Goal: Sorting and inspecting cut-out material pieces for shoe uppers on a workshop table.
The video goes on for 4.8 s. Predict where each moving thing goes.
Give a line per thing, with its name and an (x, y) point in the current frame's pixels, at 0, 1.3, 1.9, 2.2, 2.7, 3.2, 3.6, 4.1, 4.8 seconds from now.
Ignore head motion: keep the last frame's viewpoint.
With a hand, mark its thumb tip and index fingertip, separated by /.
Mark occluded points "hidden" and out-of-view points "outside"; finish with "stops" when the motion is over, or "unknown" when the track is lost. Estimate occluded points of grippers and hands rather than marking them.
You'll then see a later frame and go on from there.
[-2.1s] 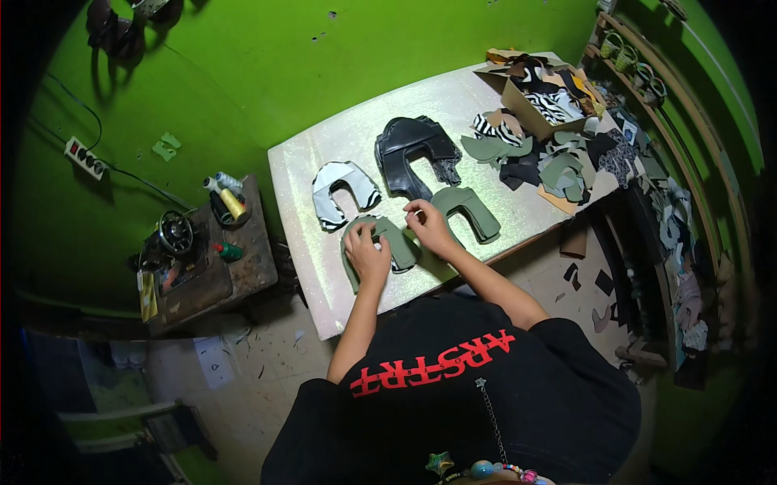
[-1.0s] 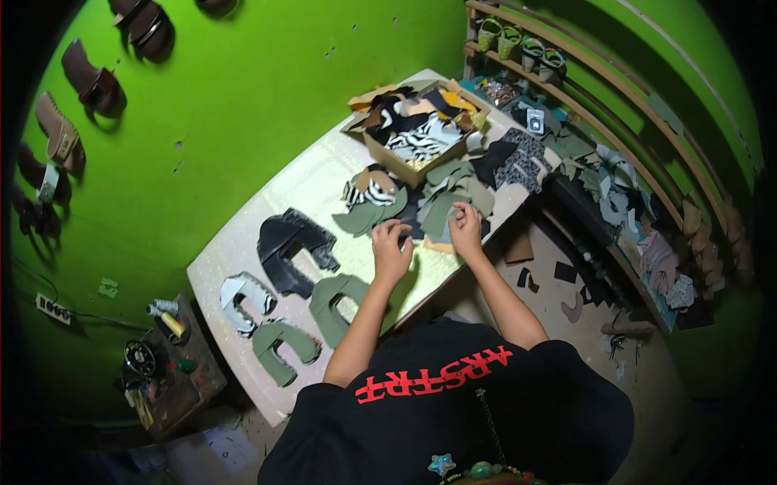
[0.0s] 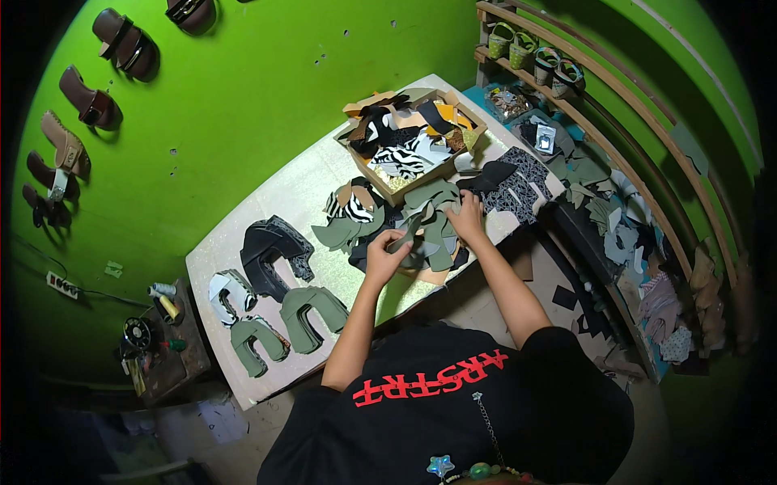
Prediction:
olive green U-shaped shoe upper piece: (413, 228) (328, 266) (229, 337) (225, 346) (220, 348) (212, 348) stops
olive green crescent toe piece: (334, 234) (334, 234) (334, 234) (334, 234) (334, 234) (334, 234) (334, 234) (333, 233) (279, 274)
left hand: (410, 246)/(404, 243) (330, 271)/(328, 273) (253, 338)/(253, 331) (250, 348)/(250, 348) (252, 347)/(244, 345) (253, 324)/(252, 324) (285, 301)/(283, 299) (312, 282)/(310, 278) (288, 291)/(290, 291)
right hand: (449, 210)/(461, 192) (365, 254)/(365, 232) (270, 305)/(273, 303) (262, 322)/(266, 316) (268, 320)/(271, 311) (284, 303)/(285, 293) (332, 272)/(335, 261) (346, 242)/(345, 222) (292, 289)/(297, 283)

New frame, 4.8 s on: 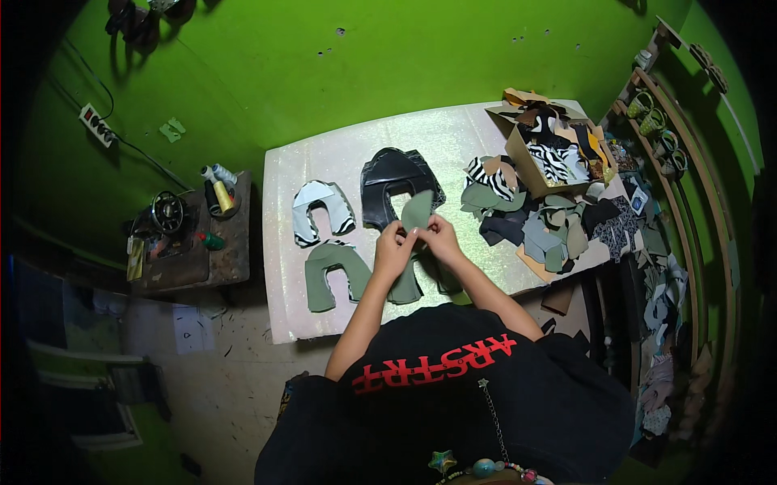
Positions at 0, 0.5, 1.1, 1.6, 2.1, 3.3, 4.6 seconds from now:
olive green crescent toe piece: (418, 211) (357, 252) (330, 251) (334, 250) (337, 250) (324, 253) (324, 253)
left hand: (415, 231)/(411, 233) (343, 260)/(342, 252) (318, 257)/(313, 253) (319, 256)/(317, 252) (335, 271)/(339, 260) (507, 228)/(511, 225) (512, 225)/(508, 220)
right hand: (414, 232)/(421, 228) (365, 255)/(369, 248) (344, 256)/(354, 254) (347, 255)/(361, 247) (349, 254)/(361, 247) (563, 227)/(580, 223) (586, 214)/(597, 211)

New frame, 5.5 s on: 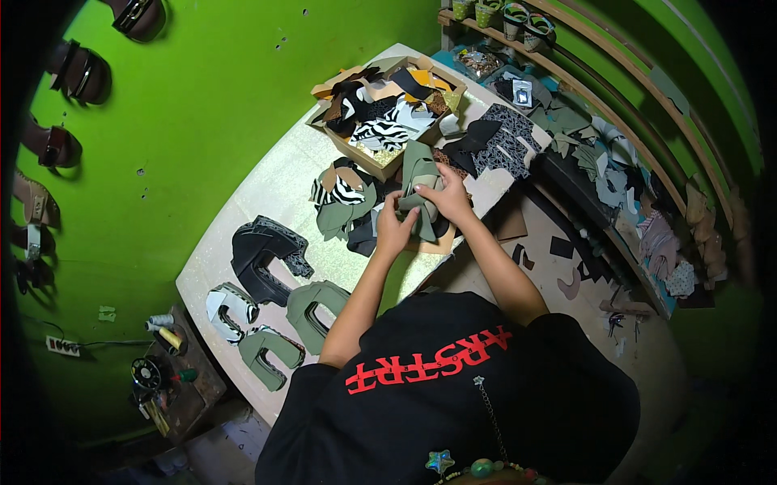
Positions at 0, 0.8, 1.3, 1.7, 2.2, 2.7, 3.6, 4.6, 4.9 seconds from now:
olive green U-shaped shoe upper piece: hidden (364, 208) (334, 207) (298, 245) (241, 292) (234, 328) (229, 299) (221, 301) (221, 301)
left hand: (416, 211)/(401, 192) (356, 209)/(352, 209) (326, 208)/(326, 201) (283, 250)/(282, 238) (234, 308)/(225, 305) (236, 335)/(235, 328) (227, 318)/(225, 316) (276, 292)/(271, 284) (294, 263)/(280, 255)
right hand: (417, 188)/(423, 168) (435, 199)/(448, 178) (375, 238)/(376, 210) (338, 255)/(337, 244) (274, 287)/(274, 285) (230, 312)/(233, 312) (242, 289)/(241, 282) (288, 266)/(280, 251) (329, 234)/(326, 219)

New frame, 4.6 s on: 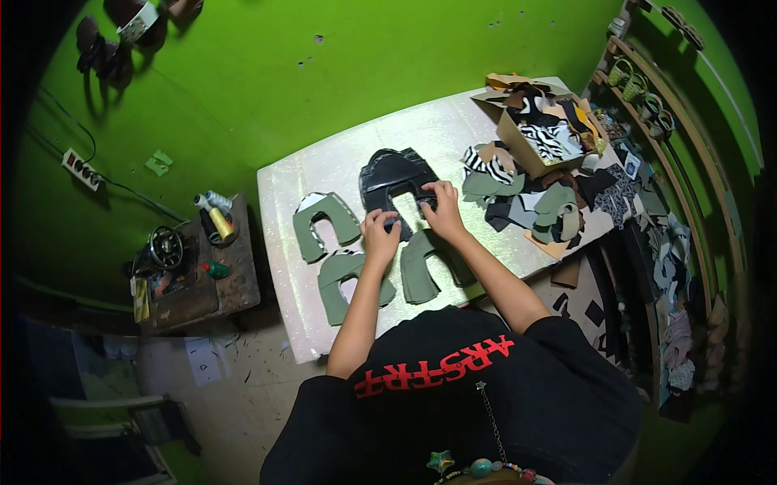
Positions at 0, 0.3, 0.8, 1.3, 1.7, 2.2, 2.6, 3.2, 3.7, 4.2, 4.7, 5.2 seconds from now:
olive green crescent toe piece: (481, 184) (481, 184) (481, 184) (481, 184) (476, 186) (479, 183) (486, 175) (422, 204) (342, 222) (315, 209) stops
left hand: (396, 225)/(392, 216) (424, 207)/(408, 195) (412, 185)/(396, 180) (423, 187)/(400, 185) (467, 201)/(456, 186) (471, 196)/(460, 187) (459, 181)/(467, 189) (412, 210)/(406, 208) (336, 235)/(333, 231) (308, 225)/(305, 223) (311, 223)/(306, 226) (311, 224)/(306, 219)
right hand: (426, 206)/(427, 189) (472, 197)/(476, 182) (498, 188)/(501, 175) (501, 184)/(505, 171) (484, 202)/(483, 188) (489, 182)/(488, 179) (495, 172)/(492, 168) (431, 201)/(427, 198) (359, 220)/(360, 214) (334, 207)/(337, 204) (338, 205)/(343, 201) (342, 210)/(344, 205)

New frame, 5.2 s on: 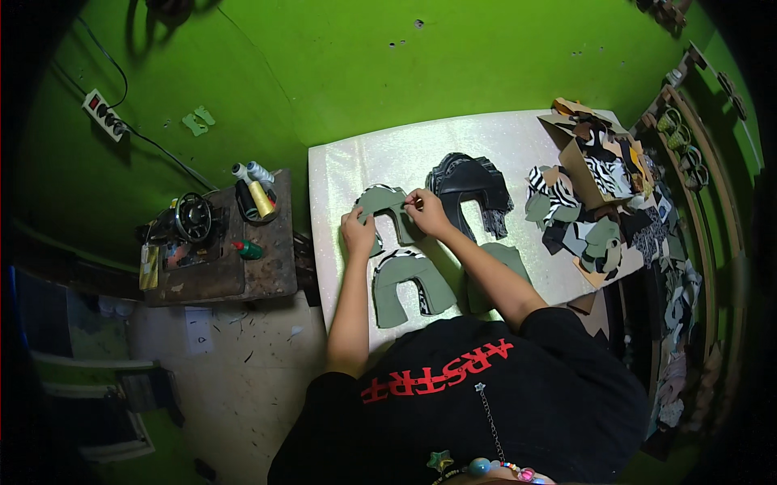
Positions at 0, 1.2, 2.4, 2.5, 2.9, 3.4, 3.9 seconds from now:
bunch of olive green cut-outs: (602, 241) (602, 241) (589, 250) (588, 249) (585, 247) (590, 238) (599, 242)
olive green U-shaped shoe upper piece: hidden (606, 230) (602, 233) (605, 231) (623, 221) (620, 194) (590, 201)
left hand: (369, 216)/(362, 210) (544, 227)/(542, 221) (586, 241)/(583, 236) (591, 237)/(589, 232) (612, 213)/(609, 209) (607, 183)/(603, 178) (575, 198)/(574, 193)
right hand: (407, 207)/(409, 202) (596, 244)/(600, 241) (588, 252)/(591, 251) (587, 251)/(590, 255) (586, 249)/(589, 254) (592, 240)/(594, 244) (592, 220)/(566, 214)

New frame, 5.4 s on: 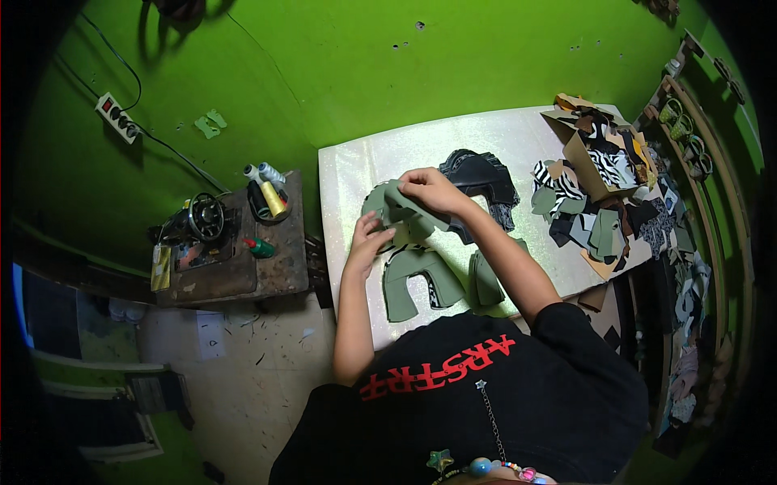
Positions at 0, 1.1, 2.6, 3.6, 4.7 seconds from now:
olive green crescent toe piece: (543, 200) (543, 200) (541, 200) (542, 197) (461, 217)
left hand: (391, 231)/(379, 215) (368, 226)/(360, 219) (535, 228)/(530, 215) (546, 213)/(543, 210) (450, 215)/(440, 205)
right hand: (400, 188)/(398, 195) (410, 199)/(413, 190) (543, 219)/(547, 209) (549, 213)/(550, 207) (472, 220)/(471, 197)

